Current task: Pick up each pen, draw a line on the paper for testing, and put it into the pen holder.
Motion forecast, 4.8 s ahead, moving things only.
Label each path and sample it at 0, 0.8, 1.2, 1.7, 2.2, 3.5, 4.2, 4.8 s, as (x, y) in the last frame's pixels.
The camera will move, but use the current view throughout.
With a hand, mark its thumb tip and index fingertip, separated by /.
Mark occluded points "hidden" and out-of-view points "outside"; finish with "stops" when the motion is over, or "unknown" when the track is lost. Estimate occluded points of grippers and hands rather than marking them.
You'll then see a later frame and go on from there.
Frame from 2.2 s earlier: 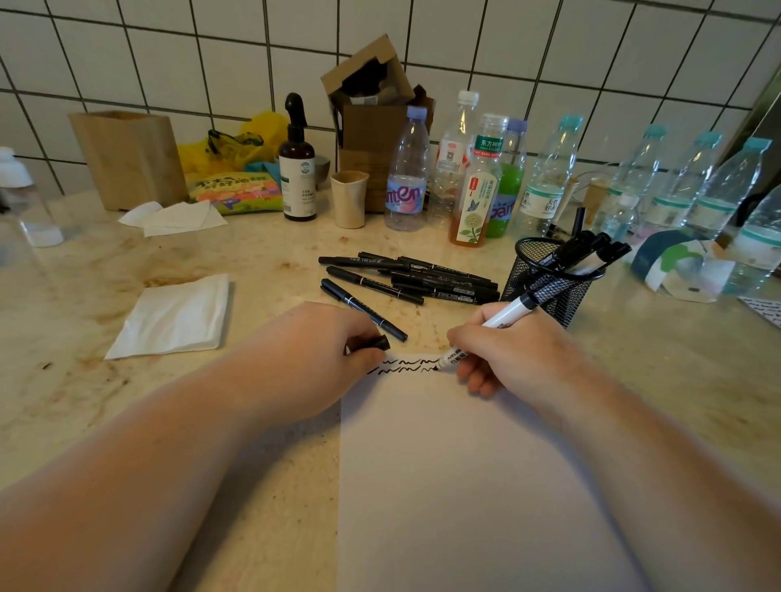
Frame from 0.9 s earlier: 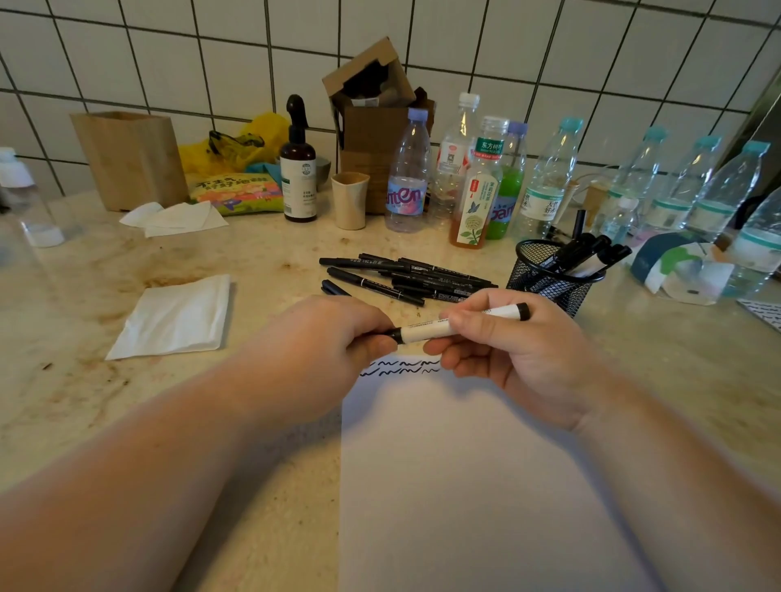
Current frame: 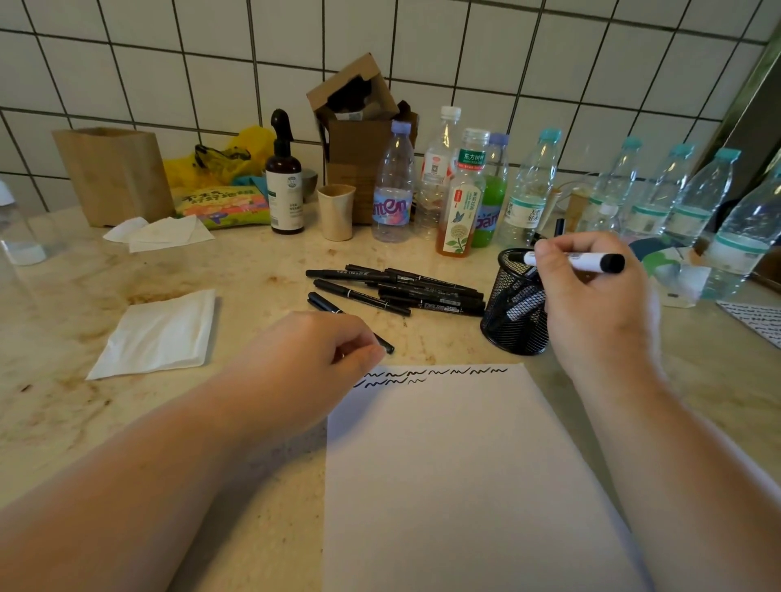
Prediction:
white marker with black cap: (571, 261) (540, 270) stops
slim black twin-tip pen: (349, 322) (349, 322) (349, 322) (352, 319) (410, 334) (498, 337) (492, 343) (511, 325)
left hand: (382, 345)/(380, 362) (380, 348)/(376, 366) (364, 356)/(366, 370) (361, 357)/(369, 373) (372, 330)/(376, 319) (372, 352)/(373, 342) (367, 356)/(370, 347) (369, 356)/(374, 342)
right hand: (546, 236)/(548, 247) (563, 244)/(554, 229) (405, 345)/(413, 357) (405, 337)/(418, 356) (462, 328)/(458, 335) (457, 343)/(449, 360) (458, 352)/(451, 366) (469, 325)/(464, 340)

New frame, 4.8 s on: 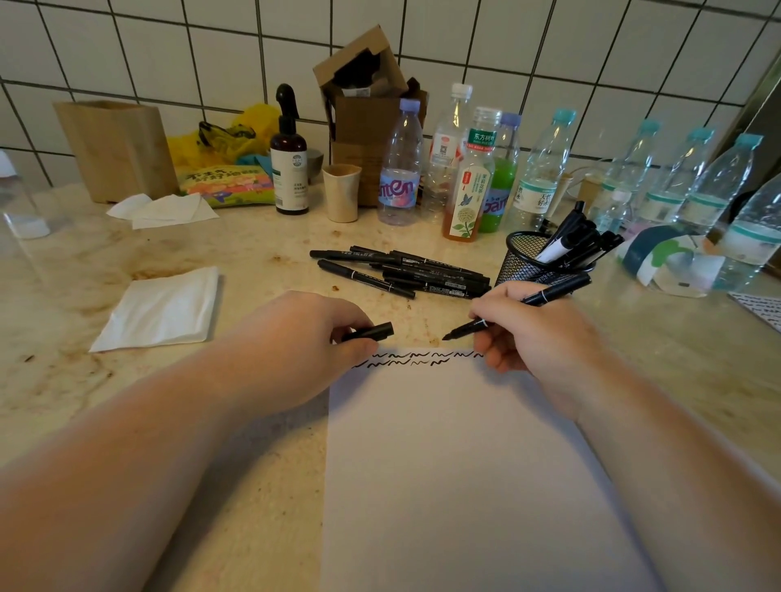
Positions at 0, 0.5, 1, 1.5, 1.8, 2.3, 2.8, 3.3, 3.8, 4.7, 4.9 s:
slim black twin-tip pen: (517, 306) (485, 309) (459, 318) (465, 318) (562, 251) (567, 247) hidden hidden hidden hidden hidden
black marker with printed label: (437, 278) (437, 278) (437, 278) (437, 278) (437, 278) (437, 278) (437, 278) (437, 278) (428, 286) (449, 314) (474, 323)
left hand: (372, 336)/(377, 323) (390, 337)/(399, 299) (393, 327)/(395, 348) (399, 331)/(407, 363) (398, 327)/(407, 328) (403, 344)/(410, 351) (394, 349)/(399, 349) (404, 386)/(399, 357) (405, 387)/(400, 357) (408, 328)/(411, 314) (426, 349)/(419, 363)
right hand: (474, 307)/(469, 322) (467, 296)/(446, 306) (443, 310)/(437, 316) (446, 309)/(443, 318) (546, 237)/(540, 239) (577, 222)/(585, 212) (541, 248)/(538, 227) (451, 304)/(439, 290) (464, 312)/(452, 290) (469, 298)/(461, 306) (467, 290)/(436, 321)

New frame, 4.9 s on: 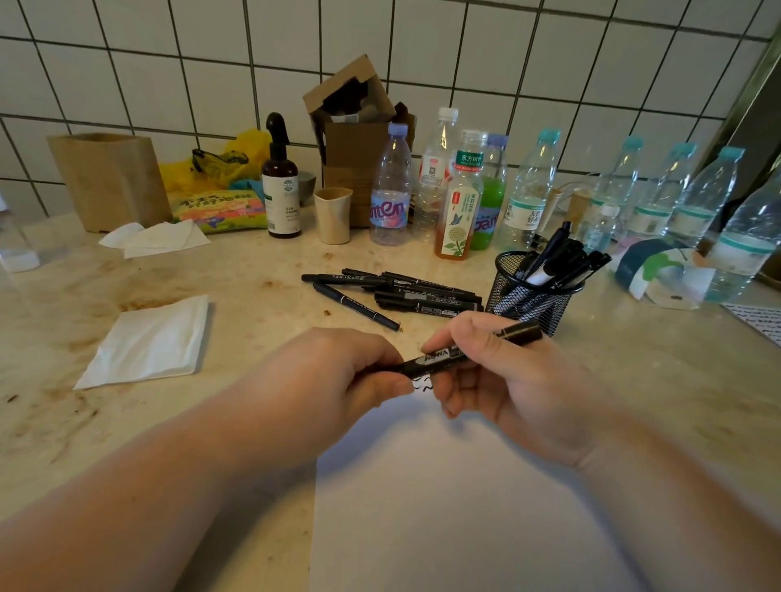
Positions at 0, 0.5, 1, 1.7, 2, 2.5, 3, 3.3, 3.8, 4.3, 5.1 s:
black marker with printed label: (461, 353) (527, 360) (521, 338) (498, 355) (505, 351) (505, 336) (452, 353) (436, 359) (442, 365) (445, 358) (596, 267)
left hand: (415, 378)/(408, 393) (399, 397)/(373, 433) (380, 371)/(376, 371) (379, 387)/(375, 370) (379, 387)/(375, 371) (379, 379)/(384, 361) (387, 373)/(393, 350) (378, 367)/(375, 373) (384, 366)/(384, 394) (385, 358)/(382, 375) (394, 349)/(396, 351)
right hand: (453, 320)/(424, 349) (499, 355)/(490, 370) (481, 327)/(482, 350) (460, 349)/(458, 367) (471, 348)/(467, 366) (461, 321)/(475, 341) (457, 343)/(441, 343) (448, 357)/(429, 348) (453, 360)/(432, 351) (454, 354)/(439, 345) (598, 249)/(597, 248)

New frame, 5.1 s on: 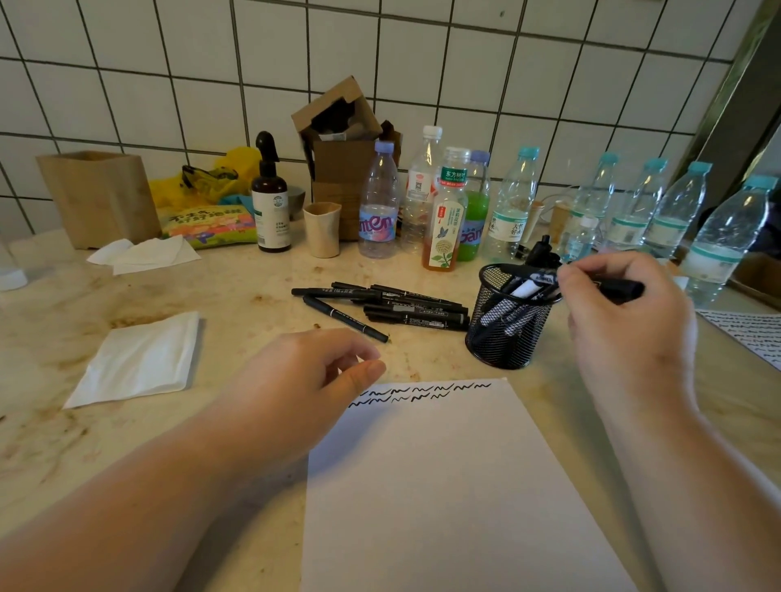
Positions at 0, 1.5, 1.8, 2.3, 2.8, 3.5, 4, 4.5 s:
slim black twin-tip pen: (415, 321) (415, 321) (406, 317) (423, 356) (454, 383) (520, 343) (507, 354) (519, 349)
left hand: (383, 362)/(384, 363) (392, 451)/(386, 388) (394, 449)/(385, 382) (383, 354)/(387, 303) (406, 407)/(403, 416) (376, 381)/(363, 394) (375, 396)/(366, 398) (380, 401)/(377, 399)
right hand: (573, 263)/(572, 263) (426, 333)/(419, 308) (426, 327)/(421, 309) (434, 356)/(425, 356) (451, 355)/(430, 379) (479, 345)/(472, 358) (470, 364)/(468, 377) (486, 364)/(489, 378)

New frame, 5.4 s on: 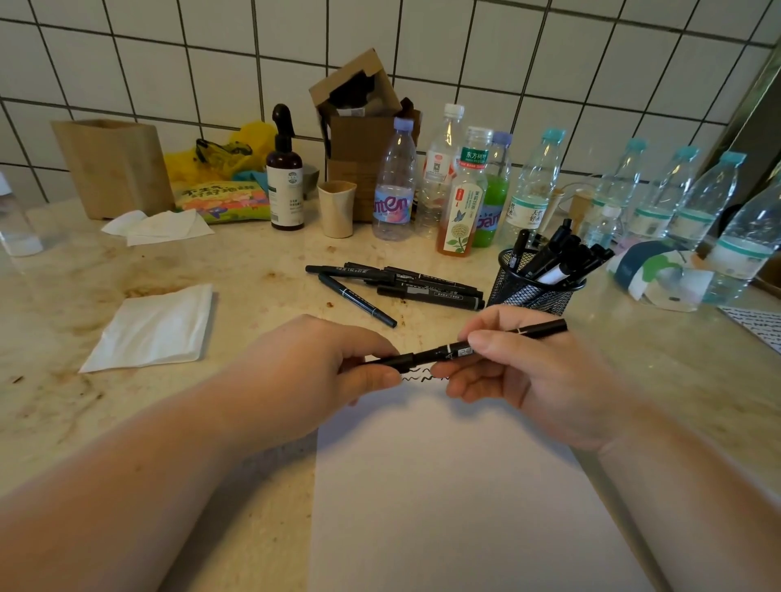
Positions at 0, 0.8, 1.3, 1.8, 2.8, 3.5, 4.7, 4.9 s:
slim black twin-tip pen: (476, 345) (468, 350) (634, 258) (587, 254) hidden hidden hidden hidden
thick black marker with barcode: (430, 297) (430, 297) (430, 297) (430, 297) (426, 296) (423, 316) (458, 350) (474, 354)
left hand: (403, 374)/(409, 369) (403, 371)/(396, 389) (402, 367)/(409, 344) (397, 368)/(406, 347) (386, 380)/(379, 384) (384, 377)/(380, 376) (415, 380)/(404, 374) (418, 384)/(416, 398)
right hand: (467, 337)/(454, 338) (463, 348)/(448, 336) (632, 234)/(609, 248) (606, 234)/(612, 226) (434, 315)/(422, 295) (433, 316)/(427, 293) (454, 310)/(422, 341) (457, 332)/(438, 348)

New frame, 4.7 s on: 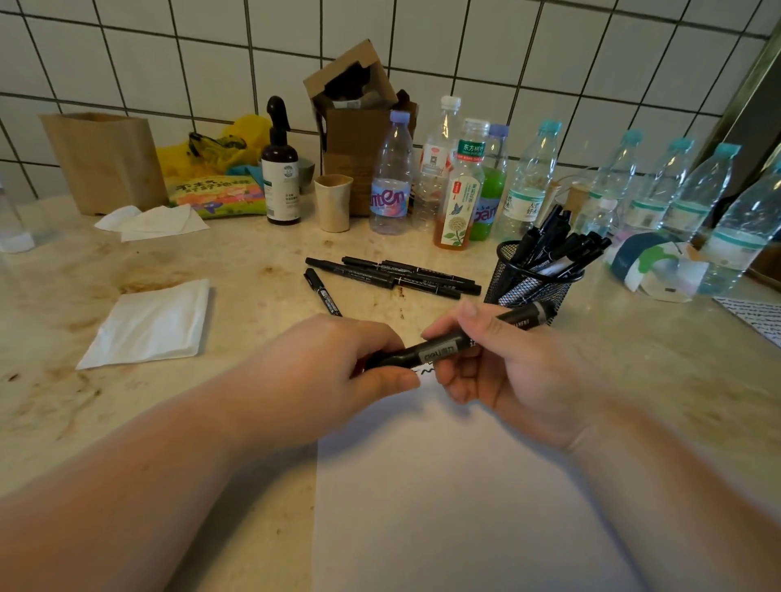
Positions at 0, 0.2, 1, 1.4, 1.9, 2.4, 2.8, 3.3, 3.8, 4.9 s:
thick black marker with barcode: (458, 342) (474, 346) (551, 309) (535, 322) (553, 313) (496, 324) (451, 338) (454, 342) (459, 338) (552, 260)
left hand: (416, 372)/(404, 366) (418, 376)/(417, 390) (386, 371)/(368, 375) (391, 381)/(380, 372) (399, 374)/(390, 372) (392, 364)/(392, 351) (396, 359)/(389, 361) (396, 359)/(395, 358) (408, 358)/(413, 353) (364, 357)/(392, 363)
right hand: (454, 302)/(423, 333) (457, 324)/(438, 340) (503, 312)/(506, 326) (490, 324)/(497, 344) (513, 319)/(521, 335) (484, 306)/(455, 320) (452, 340)/(440, 324) (455, 338)/(438, 322) (459, 329)/(449, 322) (543, 223)/(566, 241)

